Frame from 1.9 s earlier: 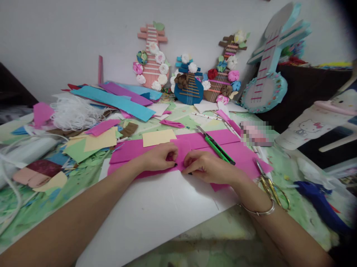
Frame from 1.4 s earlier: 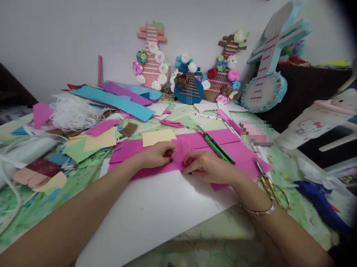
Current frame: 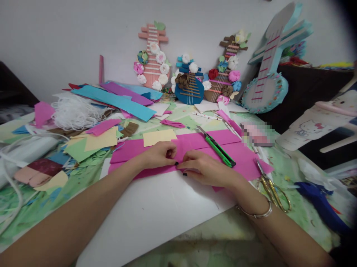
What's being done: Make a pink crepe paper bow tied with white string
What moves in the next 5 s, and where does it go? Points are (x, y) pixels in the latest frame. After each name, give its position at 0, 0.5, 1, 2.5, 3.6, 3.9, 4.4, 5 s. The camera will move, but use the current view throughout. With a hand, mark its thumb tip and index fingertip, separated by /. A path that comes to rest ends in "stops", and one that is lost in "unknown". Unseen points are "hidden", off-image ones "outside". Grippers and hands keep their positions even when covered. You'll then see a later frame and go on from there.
small folded pink crepe paper piece: (181, 158) (182, 158) (190, 153) (185, 143) (184, 160) stops
left hand: (176, 161)/(171, 157) (176, 162)/(171, 157) (185, 169)/(187, 161) (176, 139)/(178, 139) (170, 164)/(175, 167) (169, 162)/(175, 165) (175, 168)/(180, 172) (179, 165)/(180, 166)
right hand: (186, 172)/(177, 171) (192, 175)/(184, 181) (200, 145)/(192, 136) (196, 148)/(193, 145) (194, 163)/(191, 167) (193, 163)/(186, 169) (191, 162)/(185, 167) (191, 160)/(186, 166)

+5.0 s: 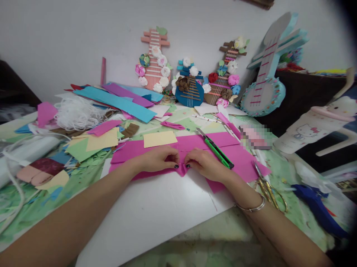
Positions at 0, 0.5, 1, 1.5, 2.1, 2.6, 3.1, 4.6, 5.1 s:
right hand: (190, 162)/(185, 167) (188, 162)/(184, 166) (186, 163)/(183, 166) (186, 163)/(181, 166) (186, 162)/(182, 165) (186, 162)/(182, 166) (186, 163)/(184, 164) (192, 176)/(185, 186) unknown

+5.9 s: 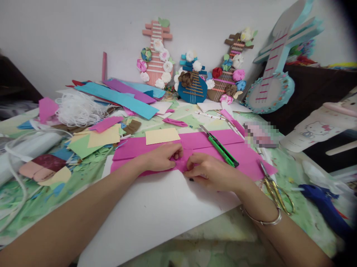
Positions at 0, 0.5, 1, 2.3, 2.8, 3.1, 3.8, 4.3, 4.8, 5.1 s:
left hand: (174, 163)/(180, 160) (174, 162)/(181, 160) (176, 163)/(174, 164) (176, 164)/(174, 163) (178, 165)/(177, 161) (172, 163)/(176, 160) (173, 162)/(176, 159) (171, 162)/(176, 161) (174, 164)/(181, 168) (174, 165)/(185, 173)

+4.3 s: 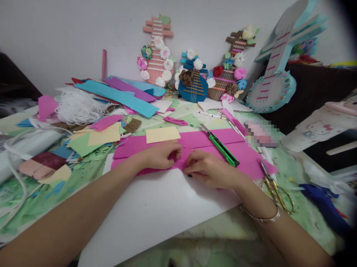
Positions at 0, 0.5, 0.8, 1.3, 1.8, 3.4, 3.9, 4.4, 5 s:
left hand: (171, 161)/(176, 160) (175, 163)/(182, 167) (175, 164)/(186, 172) (175, 164)/(183, 171) (179, 166)/(188, 173) (177, 169)/(186, 178) (183, 174)/(194, 171) (184, 178)/(186, 178) (180, 169)/(188, 170)
right hand: (194, 172)/(185, 178) (191, 162)/(190, 162) (192, 161)/(191, 163) (191, 162)/(191, 162) (191, 161)/(190, 162) (199, 159)/(200, 154) (193, 160)/(198, 157) stops

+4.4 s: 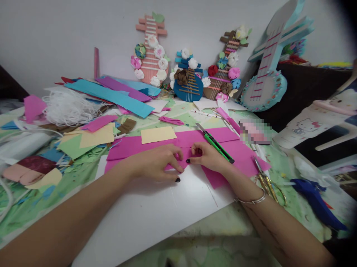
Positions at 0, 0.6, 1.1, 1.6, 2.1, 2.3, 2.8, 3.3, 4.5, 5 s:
small folded pink crepe paper piece: (185, 157) (184, 158) (177, 155) (181, 161) (184, 172) (184, 178) (182, 149) stops
left hand: (179, 177)/(182, 178) (175, 168)/(183, 169) (175, 144)/(175, 136) (177, 146)/(177, 144) (182, 155)/(182, 148) (183, 161)/(184, 151) (176, 144)/(172, 133) (178, 163)/(178, 151) (173, 154)/(173, 155) (175, 153)/(172, 155)
right hand: (189, 159)/(193, 156) (188, 159)/(193, 157) (182, 166)/(176, 164) (187, 153)/(181, 146) (186, 157)/(184, 144) (185, 155)/(184, 146) (199, 145)/(196, 140) (198, 149)/(195, 144) (195, 154)/(193, 154) (193, 154)/(194, 155)

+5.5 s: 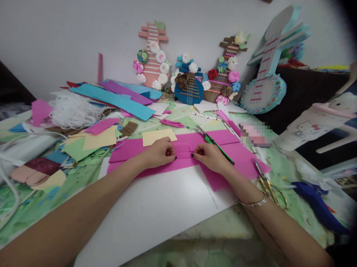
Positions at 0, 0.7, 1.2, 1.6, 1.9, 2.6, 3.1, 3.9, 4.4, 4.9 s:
small folded pink crepe paper piece: (184, 151) (184, 152) (183, 153) (184, 153) (184, 153) (185, 153) (186, 154) (187, 153) (187, 153) (185, 136)
left hand: (174, 156)/(172, 157) (173, 156)/(172, 158) (174, 156)/(180, 158) (175, 158)/(182, 161) (174, 158)/(180, 162) (174, 158)/(180, 161) (182, 165)/(181, 164) (176, 164)/(168, 166) (173, 156)/(169, 159) (175, 138)/(176, 128)
right hand: (195, 155)/(196, 158) (194, 155)/(196, 158) (195, 155)/(186, 157) (192, 155)/(183, 161) (198, 154)/(192, 162) (204, 155)/(195, 163) (204, 156)/(194, 163) (208, 152)/(202, 161) (199, 147)/(190, 141) (196, 144)/(192, 129)

